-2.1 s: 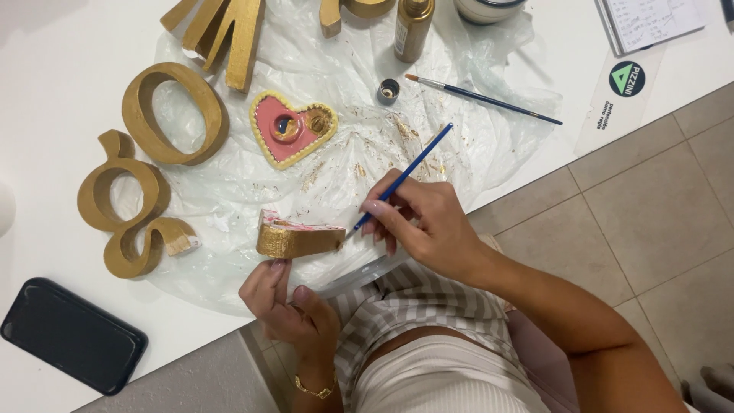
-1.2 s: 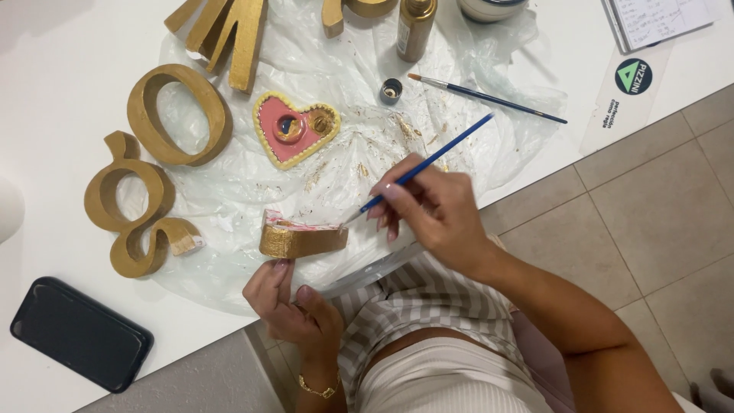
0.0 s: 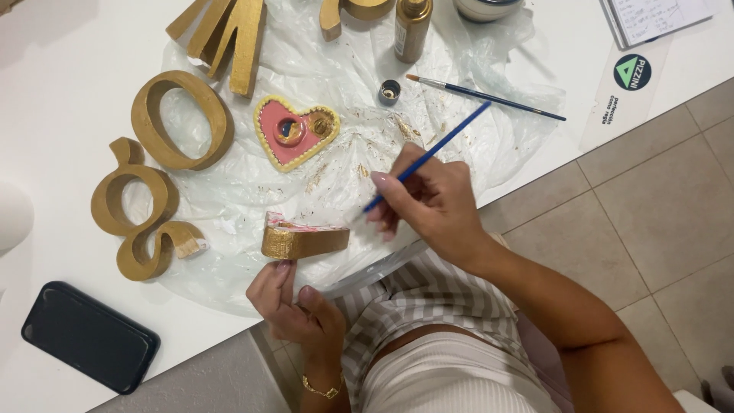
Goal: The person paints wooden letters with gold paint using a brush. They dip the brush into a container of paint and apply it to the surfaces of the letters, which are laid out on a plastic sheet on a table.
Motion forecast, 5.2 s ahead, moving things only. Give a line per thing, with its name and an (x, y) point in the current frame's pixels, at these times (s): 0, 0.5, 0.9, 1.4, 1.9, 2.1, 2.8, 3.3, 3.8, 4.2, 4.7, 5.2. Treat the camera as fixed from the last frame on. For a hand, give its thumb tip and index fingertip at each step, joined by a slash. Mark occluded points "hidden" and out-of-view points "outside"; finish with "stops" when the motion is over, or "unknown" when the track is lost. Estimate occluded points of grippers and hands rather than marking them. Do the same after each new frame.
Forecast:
bright blue flat paintbrush: (417, 164) (410, 173) (408, 181) (424, 183) (487, 186) (500, 185) (521, 186) (403, 174) (425, 129) (381, 93) (352, 82) (388, 55)
gold wooden letter A: (303, 241) (303, 240) (304, 240) (304, 241) (288, 233) (269, 239) (297, 245) (309, 231) (321, 227) stops
left hand: (299, 291)/(278, 269) (298, 291)/(276, 269) (299, 291)/(277, 271) (300, 292)/(278, 271) (307, 279)/(271, 260) (293, 291)/(255, 264) (228, 378)/(200, 354) (313, 351)/(279, 314) (318, 347)/(292, 309) (270, 348)/(261, 273) (259, 363)/(236, 327) (244, 388)/(227, 339)
right hand: (374, 182)/(383, 197) (368, 191)/(377, 205) (373, 196)/(383, 212) (381, 190)/(381, 205) (453, 182)/(434, 176) (470, 179)/(449, 175) (488, 184)/(483, 179) (378, 201)/(374, 200) (391, 157)/(389, 158) (354, 107)/(347, 91) (322, 100)/(327, 102) (369, 66)/(366, 76)

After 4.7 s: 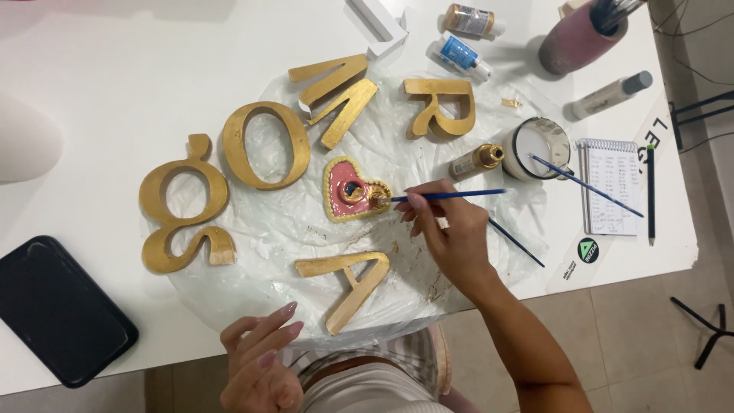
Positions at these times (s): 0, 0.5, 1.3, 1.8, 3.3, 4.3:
bright blue flat paintbrush: (439, 196) (467, 187) (392, 260) (401, 269) (346, 337) (433, 223)
left hand: (285, 397)/(273, 356) outside/(249, 363) (322, 398)/(312, 352) (326, 400)/(316, 357) (331, 397)/(318, 359) (326, 393)/(314, 361)
right hand: (412, 198)/(410, 198) (452, 188)/(442, 190) (361, 262)/(362, 260) (366, 264)/(366, 265) (329, 317)/(322, 307) (402, 204)/(402, 206)

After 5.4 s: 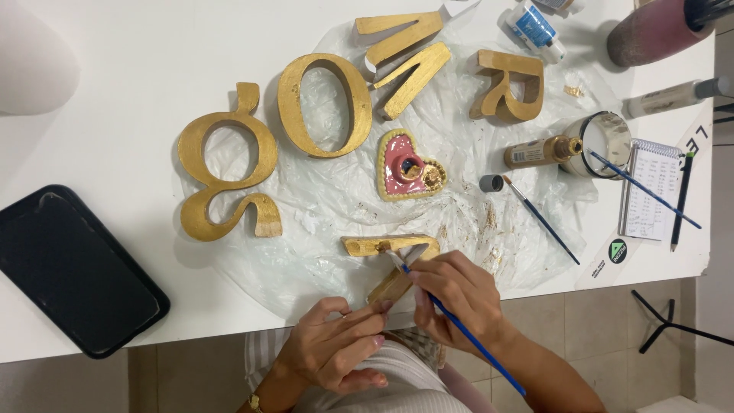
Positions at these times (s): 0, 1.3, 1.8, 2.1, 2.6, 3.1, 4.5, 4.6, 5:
bright blue flat paintbrush: (453, 319) (499, 350) (504, 335) (513, 322) (526, 307) (540, 322) (437, 338) (437, 339) (452, 332)
right hand: (417, 287)/(413, 279) (470, 312)/(459, 316) (470, 311)/(461, 303) (478, 297)/(468, 290) (489, 285)/(479, 281) (497, 290)/(489, 291) (406, 305)/(410, 292) (404, 299)/(409, 288) (425, 296)/(423, 284)

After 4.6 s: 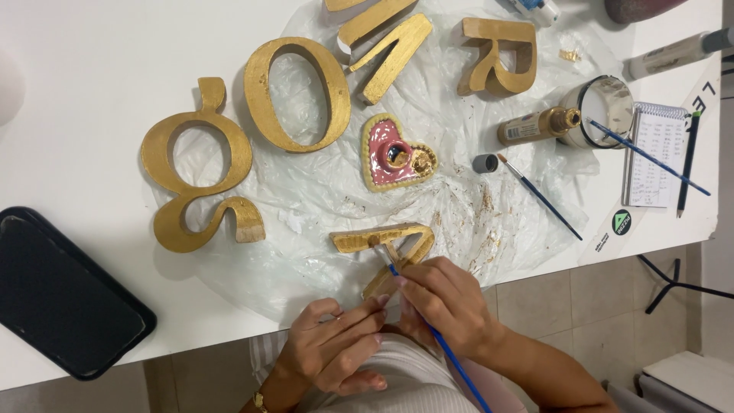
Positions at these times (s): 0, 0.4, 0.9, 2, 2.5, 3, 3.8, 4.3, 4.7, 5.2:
bright blue flat paintbrush: (436, 334) (451, 326) (469, 329) (495, 325) (459, 243) (444, 242) (517, 235) (549, 270) (507, 250) (500, 244)
right hand: (400, 295)/(403, 284) (421, 290)/(417, 278) (431, 315)/(432, 280) (463, 305)/(462, 276) (417, 245)/(407, 233) (406, 246)/(395, 235) (476, 233)/(468, 228) (499, 258)/(493, 250) (475, 258)/(463, 256) (470, 254)/(455, 251)

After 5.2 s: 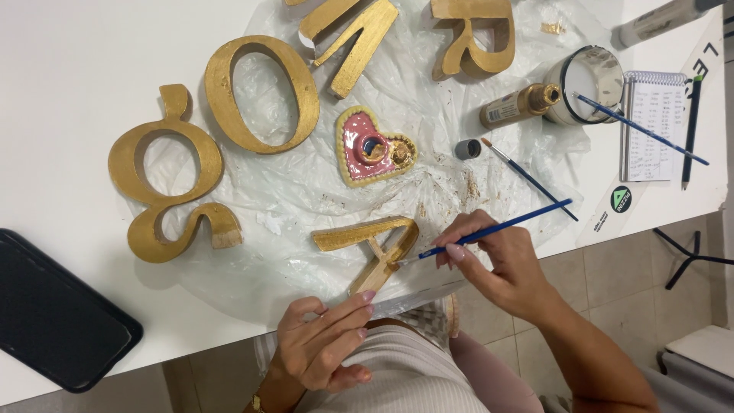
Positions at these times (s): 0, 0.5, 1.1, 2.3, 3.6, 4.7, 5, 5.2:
bright blue flat paintbrush: (482, 233) (528, 203) (501, 210) (521, 200) (475, 235) (410, 230) (424, 258) (407, 268)
gold wooden letter A: (376, 247) (374, 247) (376, 247) (378, 246) (378, 248) (366, 246) (364, 239) (360, 240)
right hand: (451, 245)/(437, 243) (482, 214)/(473, 206) (464, 221)/(450, 219) (482, 207)/(470, 204) (433, 238)/(427, 227) (367, 243)/(356, 231) (373, 254)/(371, 249) (361, 262)/(358, 256)

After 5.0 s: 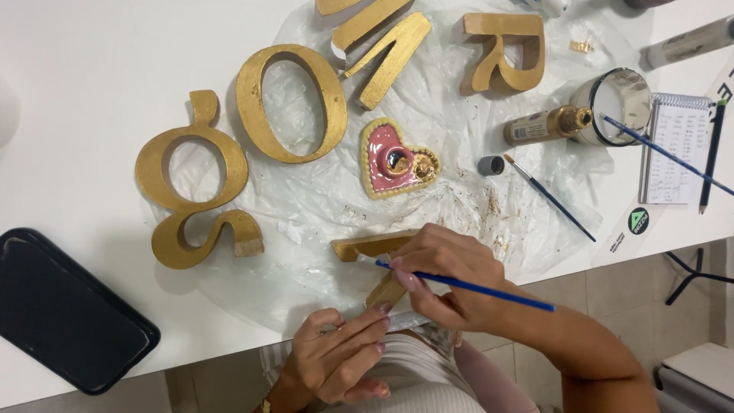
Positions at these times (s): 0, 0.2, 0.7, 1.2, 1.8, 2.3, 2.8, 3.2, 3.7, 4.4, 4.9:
bright blue flat paintbrush: (452, 281) (434, 290) (470, 282) (476, 271) (460, 254) (519, 231) (567, 258) (528, 316) (521, 283) (540, 245) (547, 246)
gold wooden letter A: (385, 255) (382, 255) (388, 261) (391, 263) (394, 264) (399, 259) (400, 260) stops
right hand: (400, 274)/(398, 269) (388, 282)/(384, 275) (422, 268)/(418, 272) (431, 263)/(422, 264) (420, 255)/(411, 249) (473, 236)/(463, 234) (508, 251)/(500, 246) (487, 294)/(477, 285) (479, 287)/(471, 274) (503, 250)/(488, 245) (502, 254)/(487, 252)

